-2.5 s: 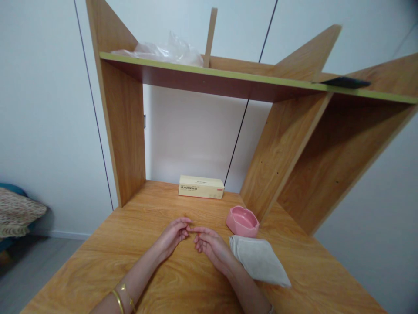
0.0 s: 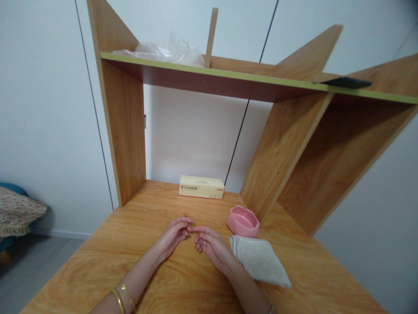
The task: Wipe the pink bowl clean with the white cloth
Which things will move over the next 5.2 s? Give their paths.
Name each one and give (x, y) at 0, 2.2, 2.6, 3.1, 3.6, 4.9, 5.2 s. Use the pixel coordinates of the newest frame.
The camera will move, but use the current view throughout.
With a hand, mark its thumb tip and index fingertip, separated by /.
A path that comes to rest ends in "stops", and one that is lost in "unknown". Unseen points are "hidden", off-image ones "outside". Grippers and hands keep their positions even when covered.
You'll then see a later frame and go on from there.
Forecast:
white cloth: (260, 259) (260, 259) (260, 256) (164, 239) (148, 242) stops
left hand: (189, 226)/(191, 222) (221, 309)/(219, 312) (221, 307)/(217, 310) unknown
right hand: (197, 234)/(194, 233) (207, 230)/(204, 227) (245, 263)/(236, 255) (146, 246)/(143, 240) (184, 218)/(180, 223) (205, 228)/(202, 233) (205, 229)/(202, 234)

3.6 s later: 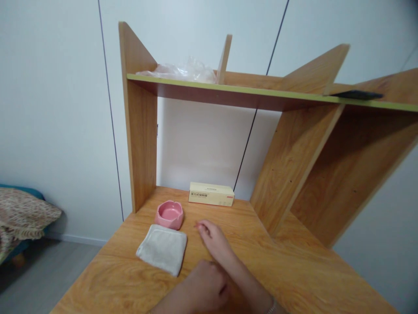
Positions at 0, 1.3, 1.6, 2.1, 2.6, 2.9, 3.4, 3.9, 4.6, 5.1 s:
left hand: (230, 299)/(229, 297) (226, 278)/(222, 287) (226, 280)/(222, 288) stops
right hand: (197, 226)/(194, 231) (218, 236)/(215, 242) (218, 237)/(215, 243) (218, 238)/(215, 243) (218, 237)/(215, 242) (220, 235)/(216, 239) (222, 234)/(216, 238) (221, 234)/(216, 238) (224, 231)/(216, 238) (224, 231)/(216, 238)

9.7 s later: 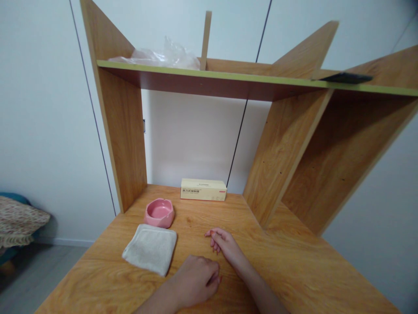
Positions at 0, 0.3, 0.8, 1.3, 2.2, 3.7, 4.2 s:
left hand: (215, 278)/(213, 285) (215, 278)/(213, 286) (215, 279)/(213, 286) (216, 278)/(213, 285) (215, 279)/(213, 285) (219, 297)/(219, 301) (214, 279)/(213, 291)
right hand: (210, 232)/(206, 237) (210, 232)/(206, 236) (210, 232)/(205, 237) (209, 232)/(205, 237) (210, 231)/(205, 238) (202, 226)/(207, 224) (169, 213)/(169, 214)

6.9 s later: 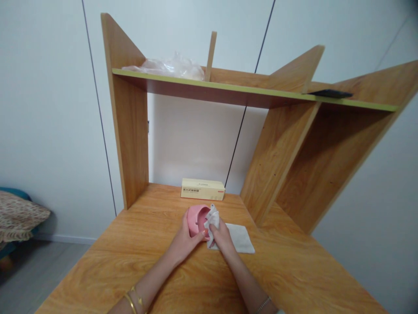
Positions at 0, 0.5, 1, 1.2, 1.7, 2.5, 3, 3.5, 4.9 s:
white cloth: (230, 235) (230, 233) (231, 239) (231, 238) (233, 239) (231, 238) (227, 242) (228, 242) (222, 245)
left hand: (203, 229)/(189, 209) (202, 237)/(195, 210) (206, 234)/(192, 208) (200, 229)/(190, 208) (201, 232)/(194, 209) (201, 235)/(194, 210) (205, 233)/(191, 205) (200, 238)/(196, 210) (203, 231)/(191, 206)
right hand: (210, 225)/(208, 219) (214, 222)/(221, 206) (213, 221)/(216, 210) (210, 220)/(219, 207) (212, 222)/(220, 207) (215, 222)/(223, 206) (213, 220)/(218, 207) (214, 223)/(221, 204) (211, 222)/(215, 209)

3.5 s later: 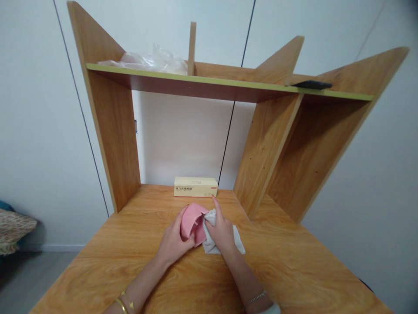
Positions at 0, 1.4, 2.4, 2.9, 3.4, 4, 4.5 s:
pink faceted bowl: (193, 223) (192, 217) (187, 219) (182, 215) (199, 213) (230, 216) (233, 216)
white cloth: (219, 237) (215, 241) (215, 241) (204, 266) (205, 264) (205, 264) (215, 260)
left hand: (192, 236)/(188, 208) (195, 229)/(183, 205) (183, 217)/(177, 208) (175, 213)/(174, 212) (182, 214)/(178, 209) (192, 225)/(192, 232) (195, 234)/(196, 213)
right hand: (207, 220)/(213, 200) (204, 219)/(207, 206) (205, 219)/(208, 208) (209, 242)/(210, 243) (212, 210)/(209, 210) (238, 224)/(238, 227) (242, 265)/(244, 266)

